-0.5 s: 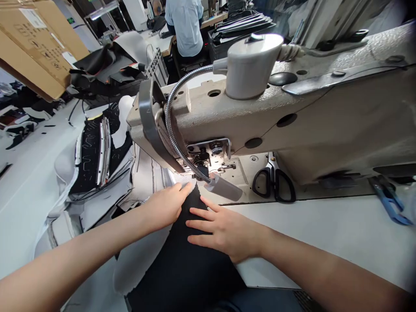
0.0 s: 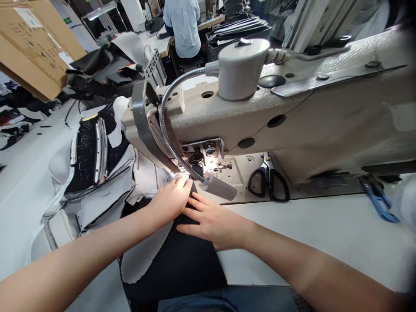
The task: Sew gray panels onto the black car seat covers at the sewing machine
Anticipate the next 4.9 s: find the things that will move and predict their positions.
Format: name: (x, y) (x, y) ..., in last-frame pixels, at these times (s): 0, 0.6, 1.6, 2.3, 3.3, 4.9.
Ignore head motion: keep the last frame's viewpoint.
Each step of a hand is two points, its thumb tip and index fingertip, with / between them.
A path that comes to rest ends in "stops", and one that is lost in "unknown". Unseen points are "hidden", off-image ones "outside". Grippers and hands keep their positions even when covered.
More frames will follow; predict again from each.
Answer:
black and gray car seat cover: (124, 198) (122, 196) (121, 201) (118, 209) (119, 204) (124, 200)
left hand: (180, 195)/(187, 190) (184, 190)/(189, 188) (181, 200)/(189, 184) (182, 203)/(190, 182) (180, 198)/(189, 190) (184, 198)/(188, 184)
right hand: (201, 236)/(179, 229) (186, 233)/(179, 230) (175, 250)/(159, 248) (206, 185)/(197, 182) (191, 252)/(179, 243) unknown

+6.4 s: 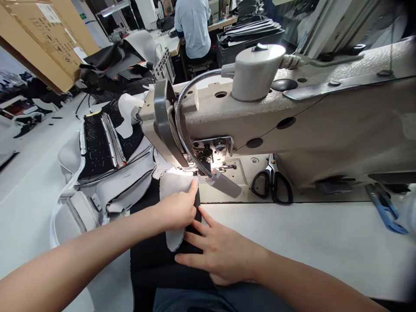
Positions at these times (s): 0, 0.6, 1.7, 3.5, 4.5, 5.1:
black and gray car seat cover: (130, 191) (136, 184) (147, 182) (138, 180) (139, 178) (135, 179)
left hand: (190, 207)/(194, 189) (179, 207)/(193, 188) (194, 196)/(194, 199) (182, 195)/(183, 197) (185, 177)/(190, 179) (188, 181)/(194, 180)
right hand: (199, 262)/(177, 252) (197, 281)/(170, 259) (203, 203)/(192, 193) (186, 196)/(192, 198) (199, 205)/(185, 186) (195, 201)/(188, 189)

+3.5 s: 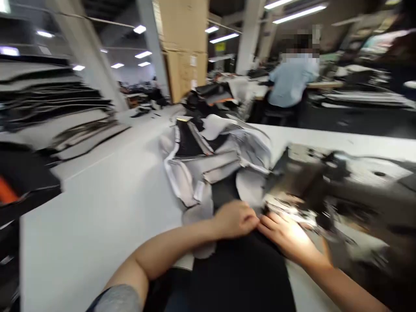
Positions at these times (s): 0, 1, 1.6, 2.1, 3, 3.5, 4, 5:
black and gray car seat cover: (218, 186) (226, 187) (223, 185) (220, 185) (212, 167) (197, 179) (175, 196) (198, 184)
left hand: (260, 224)/(255, 226) (264, 210)/(264, 214) (262, 214)/(267, 217) (262, 213)/(261, 215) (199, 159)/(204, 159) unknown
right hand: (259, 228)/(262, 232) (268, 245)/(258, 217) (268, 238)/(259, 221) (261, 240)/(254, 224) (222, 197)/(226, 182) unknown

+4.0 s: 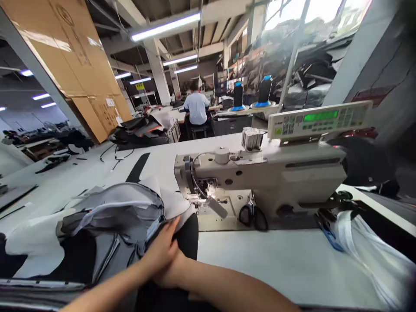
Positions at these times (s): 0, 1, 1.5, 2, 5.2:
black and gray car seat cover: (104, 243) (128, 217) (132, 217) (129, 220) (49, 266)
left hand: (166, 242)/(176, 222) (180, 213)/(191, 212) (185, 216)/(193, 218) (187, 217)/(199, 214) (163, 218)/(154, 211)
right hand: (157, 258)/(164, 246) (197, 255)/(182, 244) (180, 259)/(170, 250) (175, 253)/(167, 243) (135, 294)/(136, 289)

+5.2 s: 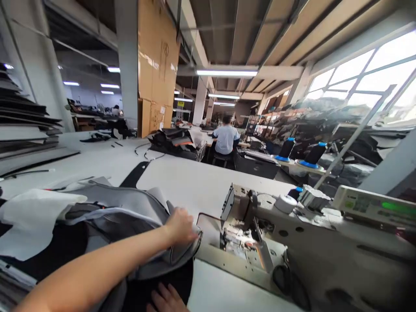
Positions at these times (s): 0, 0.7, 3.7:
black and gray car seat cover: (91, 234) (133, 240) (98, 265)
left hand: (199, 237)/(188, 224) (203, 240)/(203, 238) outside/(187, 304)
right hand: (143, 310)/(143, 304) (210, 258)/(205, 250) (196, 272)/(198, 274)

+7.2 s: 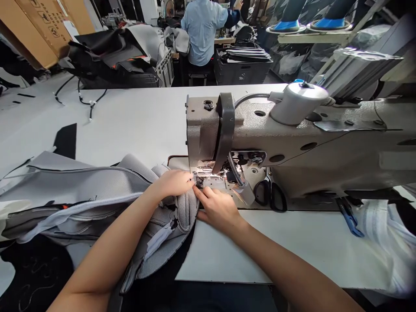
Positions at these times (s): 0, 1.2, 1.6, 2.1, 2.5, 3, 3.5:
black and gray car seat cover: (98, 225) (99, 220) (102, 216) (95, 224) (102, 224) (99, 217) (102, 205)
left hand: (192, 181)/(188, 187) (197, 174)/(197, 176) (198, 174)/(197, 177) (199, 172)/(196, 172) unknown
right hand: (198, 209)/(194, 187) (209, 200)/(200, 189) (208, 198)/(199, 187) (208, 195)/(201, 184) stops

